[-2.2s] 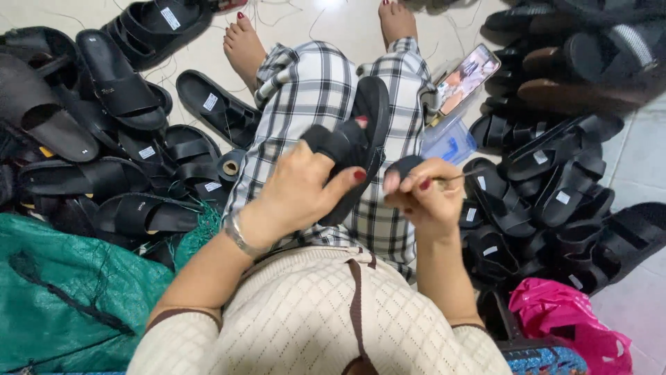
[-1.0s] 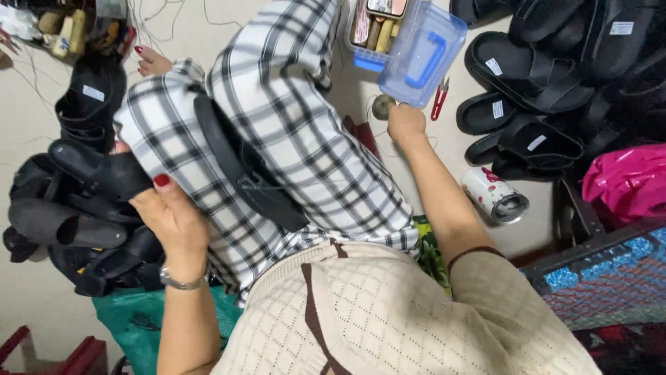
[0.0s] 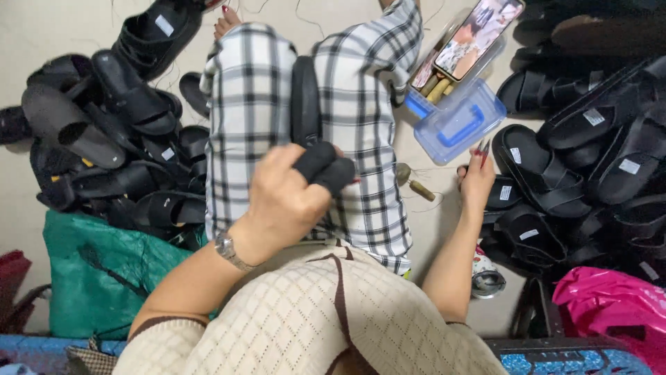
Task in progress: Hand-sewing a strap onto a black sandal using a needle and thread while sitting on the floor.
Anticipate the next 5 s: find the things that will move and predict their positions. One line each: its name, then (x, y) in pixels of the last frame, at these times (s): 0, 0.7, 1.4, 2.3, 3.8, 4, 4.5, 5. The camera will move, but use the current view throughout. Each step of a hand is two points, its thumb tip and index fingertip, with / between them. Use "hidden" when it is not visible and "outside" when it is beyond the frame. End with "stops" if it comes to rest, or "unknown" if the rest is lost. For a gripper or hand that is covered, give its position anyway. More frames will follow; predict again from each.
black sandal with white stitching: (305, 115) (305, 115) (305, 115) (305, 115) (292, 122) (259, 90) (270, 112) (297, 137)
red thread snips: (482, 152) (289, 155) (263, 149) (313, 149) (381, 219) (332, 290) outside (326, 286)
left hand: (340, 171)/(341, 177) (339, 209)/(333, 227) (346, 210)/(333, 225) (245, 142)/(230, 161) (278, 151)/(267, 150) (221, 119)/(226, 93) (271, 132)/(289, 125) (253, 157)/(273, 131)
right hand: (475, 156)/(468, 160) (338, 157)/(332, 135) (334, 148)/(322, 128) (370, 145)/(364, 115) (400, 190)/(404, 165) (357, 231)/(372, 165) (332, 266)/(334, 222) (323, 193)/(330, 130)

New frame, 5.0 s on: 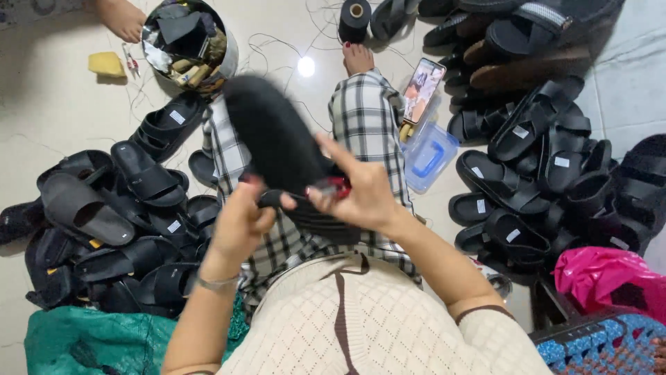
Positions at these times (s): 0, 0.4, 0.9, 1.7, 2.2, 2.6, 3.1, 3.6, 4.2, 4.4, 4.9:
black sandal with white stitching: (286, 156) (311, 137) (304, 134) (305, 132) (301, 127) (296, 128) (300, 141) (309, 152) (319, 155) (321, 155) (315, 157)
wooden-handled sewing awl: hidden (417, 217) (417, 217) hidden hidden hidden hidden (346, 192) hidden hidden hidden
red thread snips: (333, 189) (326, 153) (440, 192) (443, 179) stops
left hand: (251, 180)/(264, 161) (332, 215)/(309, 207) (309, 209)/(297, 204) (316, 192)/(298, 188) (310, 179)/(299, 187) (305, 199)/(302, 196) (277, 191)/(244, 151) (314, 226)/(298, 172) (329, 223)/(309, 205) (330, 222)/(308, 208) (331, 221)/(298, 209)
right hand: (313, 191)/(314, 136) (314, 161)/(322, 116) (425, 201)/(437, 198) (393, 220)/(397, 217) (408, 204)/(411, 201) (416, 201)/(420, 199) (391, 188)/(374, 168) (350, 204)/(323, 191) (362, 212)/(332, 188) (363, 211)/(333, 195) (346, 202)/(322, 196)

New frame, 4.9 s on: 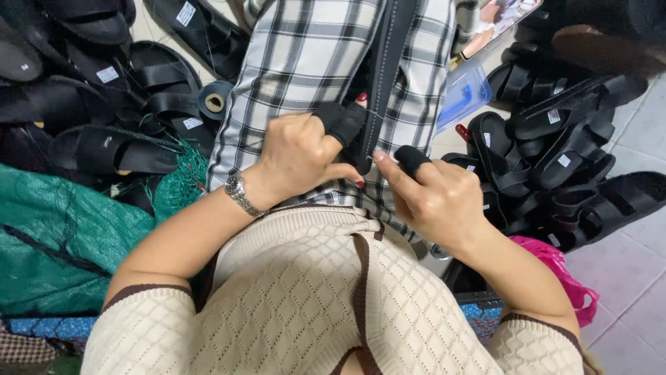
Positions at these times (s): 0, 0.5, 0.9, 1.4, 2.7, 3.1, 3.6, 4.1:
wooden-handled sewing awl: hidden (434, 197) (434, 197) (434, 197) hidden hidden hidden (416, 185)
length of sewing thread: hidden (367, 183) (350, 198) (347, 206) (344, 186) (354, 149) (349, 156) (379, 173)
left hand: (364, 178)/(324, 147) (345, 260)/(348, 237) (298, 222)/(323, 201) (324, 213)/(328, 145) (305, 210)/(311, 203) (339, 162)/(339, 145) (354, 183)/(333, 157) (375, 178)/(327, 158)
right hand: (402, 172)/(374, 154) (354, 233)/(370, 200) (367, 235)/(362, 219) (367, 223)/(362, 207) (369, 191)/(379, 167) (387, 167)/(387, 155) (449, 226)/(431, 191) (384, 182)/(394, 162)

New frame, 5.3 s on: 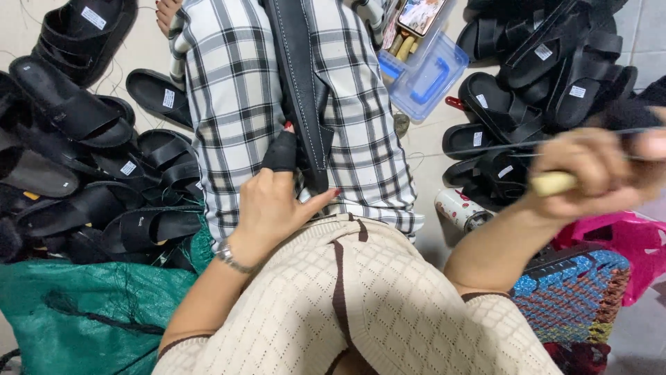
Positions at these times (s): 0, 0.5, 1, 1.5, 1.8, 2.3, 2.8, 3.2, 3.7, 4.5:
wooden-handled sewing awl: (554, 183) (605, 163) (611, 168) (615, 172) (617, 173) (580, 156) (611, 111) (505, 123) (343, 142) hidden
length of sewing thread: (468, 151) (459, 146) (454, 157) (473, 156) (488, 155) (473, 144) (436, 155) hidden hidden hidden
left hand: (326, 189)/(290, 153) (121, 163)/(101, 145) (60, 165)/(43, 159) (217, 189)/(205, 153) (239, 165)/(240, 146) (187, 155)/(174, 139) (152, 149)/(139, 144) (278, 168)/(274, 144) (306, 190)/(275, 110) (324, 175)/(295, 114)
right hand: (644, 160)/(640, 173) (661, 152)/(665, 169) unknown

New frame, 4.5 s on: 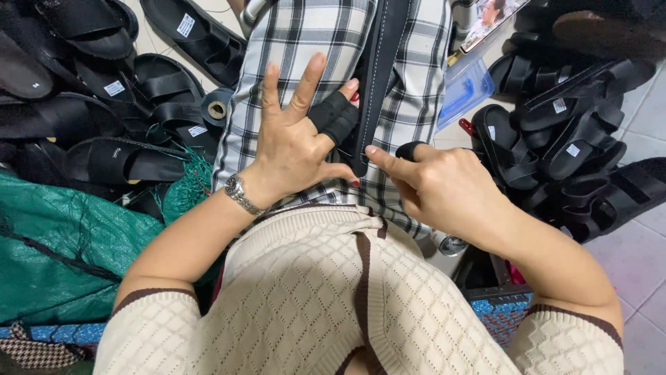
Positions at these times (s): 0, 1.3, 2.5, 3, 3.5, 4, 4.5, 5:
black sandal with white stitching: (377, 85) (377, 86) (379, 78) (379, 81) (361, 86) stops
wooden-handled sewing awl: hidden (392, 162) (425, 172) (402, 177) (408, 187) (414, 199) (419, 154) (417, 147)
length of sewing thread: hidden (356, 157) hidden (375, 162) (441, 148) (347, 165) (343, 162) (344, 171)
left hand: (364, 174)/(360, 104) (349, 174)/(349, 154) (372, 181)/(340, 108) (357, 184)/(340, 123) (179, 131)/(156, 113) (319, 216)/(332, 208) (327, 186)/(304, 198) (324, 201)/(293, 217)
right hand: (405, 178)/(375, 150) (392, 164)/(387, 153) (386, 179)/(393, 180) (403, 182)/(393, 167) (643, 157)/(648, 153) (383, 194)/(378, 196) (396, 148)/(394, 152) (393, 137)/(390, 143)

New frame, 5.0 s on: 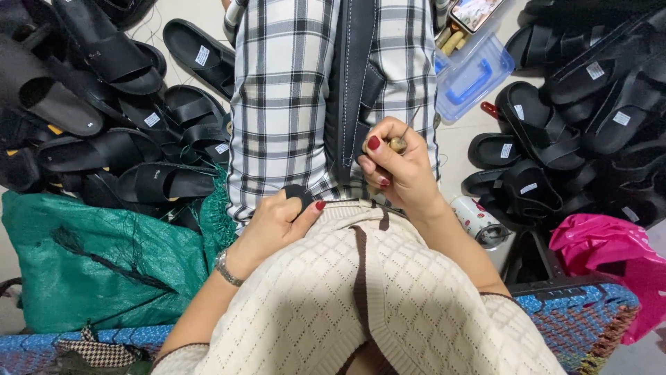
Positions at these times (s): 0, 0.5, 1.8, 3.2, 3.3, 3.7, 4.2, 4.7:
wooden-handled sewing awl: (396, 145) (399, 139) (396, 149) hidden hidden hidden (355, 157) hidden
length of sewing thread: (331, 177) (328, 175) hidden hidden hidden hidden (332, 160) (356, 165)
left hand: (318, 208)/(292, 226) (292, 213)/(281, 224) (338, 186)/(332, 90) (354, 173)/(336, 102) (357, 174)/(336, 103) (357, 178)/(338, 108) (318, 171)/(318, 156) (351, 183)/(323, 146)
right hand: (371, 138)/(369, 145) (385, 132)/(386, 137) (390, 162)/(360, 141) (391, 160)/(358, 135) (389, 161)/(358, 138) (367, 156)/(355, 143) (365, 162)/(365, 152) (425, 186)/(390, 156)

